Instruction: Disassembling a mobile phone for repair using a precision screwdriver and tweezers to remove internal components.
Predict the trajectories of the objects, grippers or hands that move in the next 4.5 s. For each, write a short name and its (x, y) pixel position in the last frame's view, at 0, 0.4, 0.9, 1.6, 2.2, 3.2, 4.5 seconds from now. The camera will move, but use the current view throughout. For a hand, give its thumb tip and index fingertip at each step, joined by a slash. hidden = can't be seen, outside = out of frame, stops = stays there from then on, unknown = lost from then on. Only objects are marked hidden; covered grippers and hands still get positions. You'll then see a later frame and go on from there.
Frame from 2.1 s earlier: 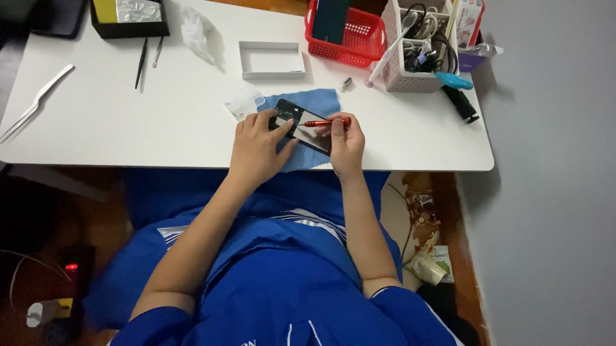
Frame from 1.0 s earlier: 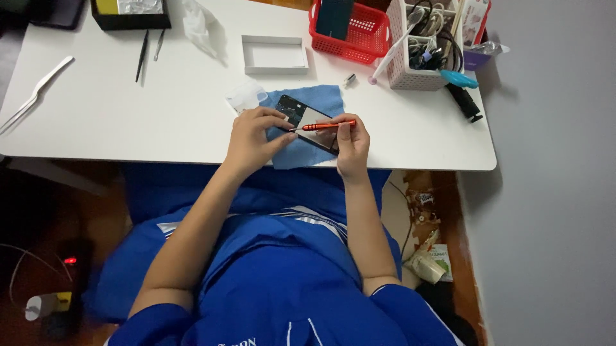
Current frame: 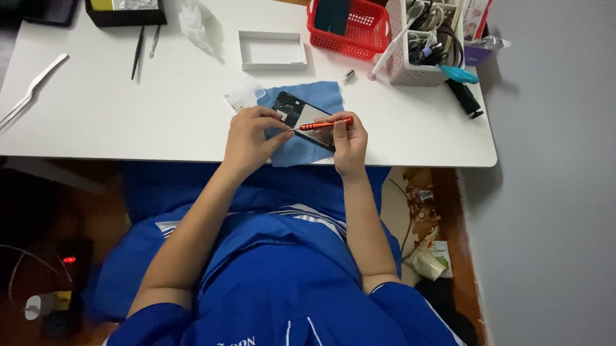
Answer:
red precision screwdriver: (323, 125) (324, 125) (323, 125) (318, 127) (307, 122) (317, 96) (318, 98)
right hand: (339, 119)/(327, 119) (341, 118)/(328, 119) (339, 118)/(327, 121) (331, 124)/(322, 125) (304, 117)/(303, 123) (318, 86)/(312, 98) (318, 89)/(313, 101)

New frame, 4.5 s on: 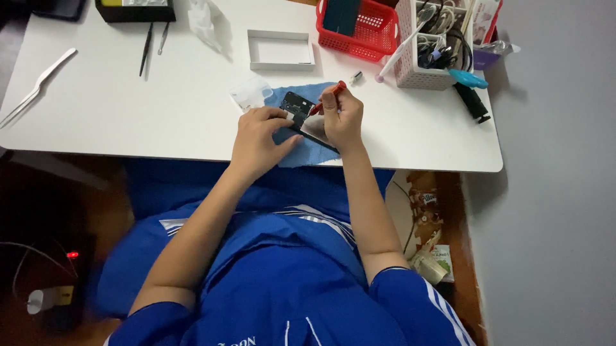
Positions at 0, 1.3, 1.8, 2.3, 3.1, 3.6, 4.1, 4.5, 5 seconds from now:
red precision screwdriver: (326, 100) (333, 99) (330, 100) (327, 101) (317, 100) (308, 101) stops
left hand: (297, 136)/(292, 123) (307, 141)/(302, 120) (303, 140)/(297, 118) (301, 139)/(297, 118) (312, 114)/(310, 107) (310, 112)/(314, 107) (314, 115)/(315, 96) (310, 120)/(312, 114) (311, 113)/(313, 103)
right hand: (327, 91)/(321, 102) (337, 88)/(327, 100) (333, 90)/(325, 101) (329, 92)/(322, 102) (318, 86)/(316, 74) (311, 84)/(304, 77) (310, 85)/(303, 78) stops

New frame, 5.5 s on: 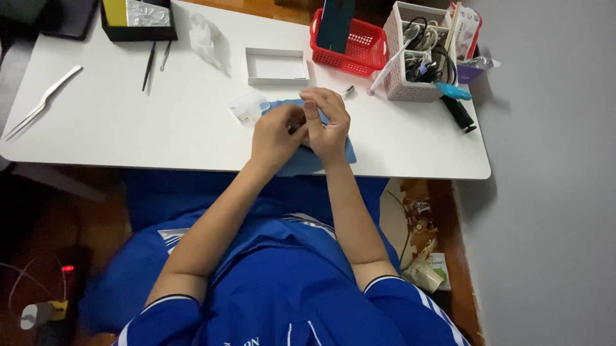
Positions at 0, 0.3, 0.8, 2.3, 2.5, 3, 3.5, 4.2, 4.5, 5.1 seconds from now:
red precision screwdriver: (304, 115) (308, 115) (308, 113) (267, 114) (267, 114) (289, 108) (336, 113) (319, 106) (323, 107) (327, 107)
left hand: (305, 126)/(304, 116) (311, 120)/(314, 119) (308, 122)/(311, 118) (291, 159)/(288, 143) stops
right hand: (305, 99)/(300, 92) (310, 100)/(304, 93) (308, 99)/(303, 92) (266, 112)/(261, 112) (266, 112)/(262, 112) (299, 104)/(288, 105) (347, 107)/(338, 109) (325, 100)/(317, 103) (332, 100)/(325, 102) (336, 101)/(328, 103)

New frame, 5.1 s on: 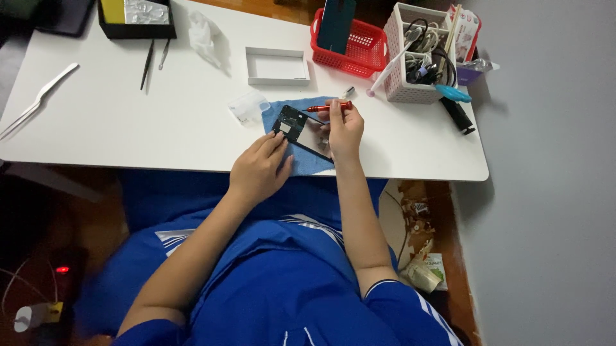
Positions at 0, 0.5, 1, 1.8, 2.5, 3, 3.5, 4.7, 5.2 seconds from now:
red precision screwdriver: (327, 108) (327, 108) (328, 109) (327, 109) (309, 90) (307, 89) (309, 89) (305, 91) (314, 98)
left hand: (292, 157)/(287, 141) (291, 156)/(288, 141) (299, 137)/(293, 114) (302, 135)/(294, 115) (309, 95)/(310, 94) (308, 97)/(311, 86) (309, 101)/(302, 95) (309, 99)/(308, 95) (298, 153)/(295, 135)
right hand: (337, 101)/(329, 104) (336, 102)/(328, 104) (336, 102)/(327, 106) (333, 100)/(325, 105) (305, 71)/(304, 62) (303, 71)/(302, 60) (303, 72)/(303, 61) (300, 70)/(299, 61) (311, 85)/(309, 97)

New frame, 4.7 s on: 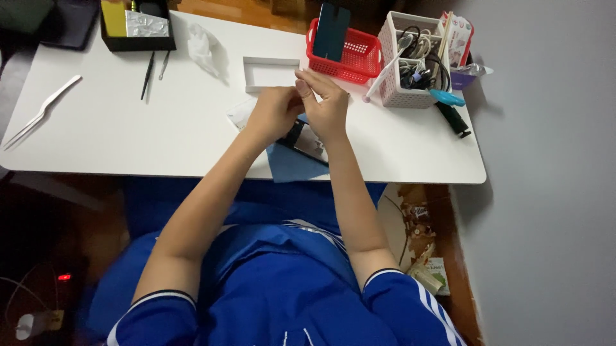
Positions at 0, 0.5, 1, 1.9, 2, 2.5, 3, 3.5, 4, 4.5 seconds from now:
red precision screwdriver: (302, 100) (310, 106) (265, 123) (260, 127) (259, 126) (262, 125) (352, 139) (372, 153) stops
left hand: (306, 108)/(305, 104) (296, 160)/(292, 143) (288, 162)/(289, 147) (288, 161)/(287, 151) (288, 162)/(287, 152) (288, 163)/(288, 152) (291, 159)/(293, 143) stops
right hand: (296, 80)/(295, 72) (307, 95)/(305, 105) (266, 120)/(262, 121) (261, 126)/(258, 125) (261, 127)/(256, 124) (262, 128)/(258, 124) (367, 137)/(357, 134) (386, 154)/(376, 153) stops

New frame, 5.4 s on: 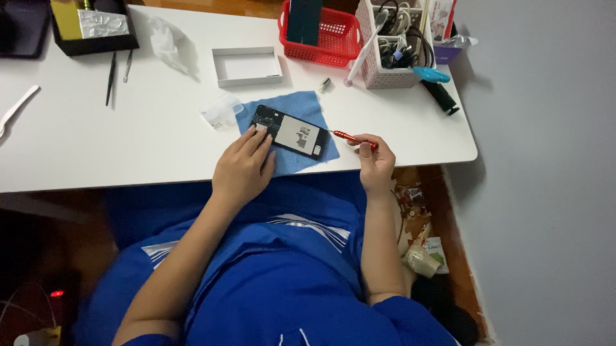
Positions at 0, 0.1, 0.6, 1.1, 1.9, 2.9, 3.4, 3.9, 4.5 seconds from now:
red precision screwdriver: (353, 138) (353, 139) (355, 139) (353, 138) (353, 139) (353, 139) (354, 136) (339, 112) (336, 112)
right hand: (363, 141)/(355, 140) (362, 141)/(355, 140) (364, 140)/(356, 139) (362, 140)/(355, 138) (363, 141)/(355, 139) (363, 141)/(355, 139) (362, 133)/(355, 135) (338, 99)/(338, 85) (328, 100)/(333, 84)

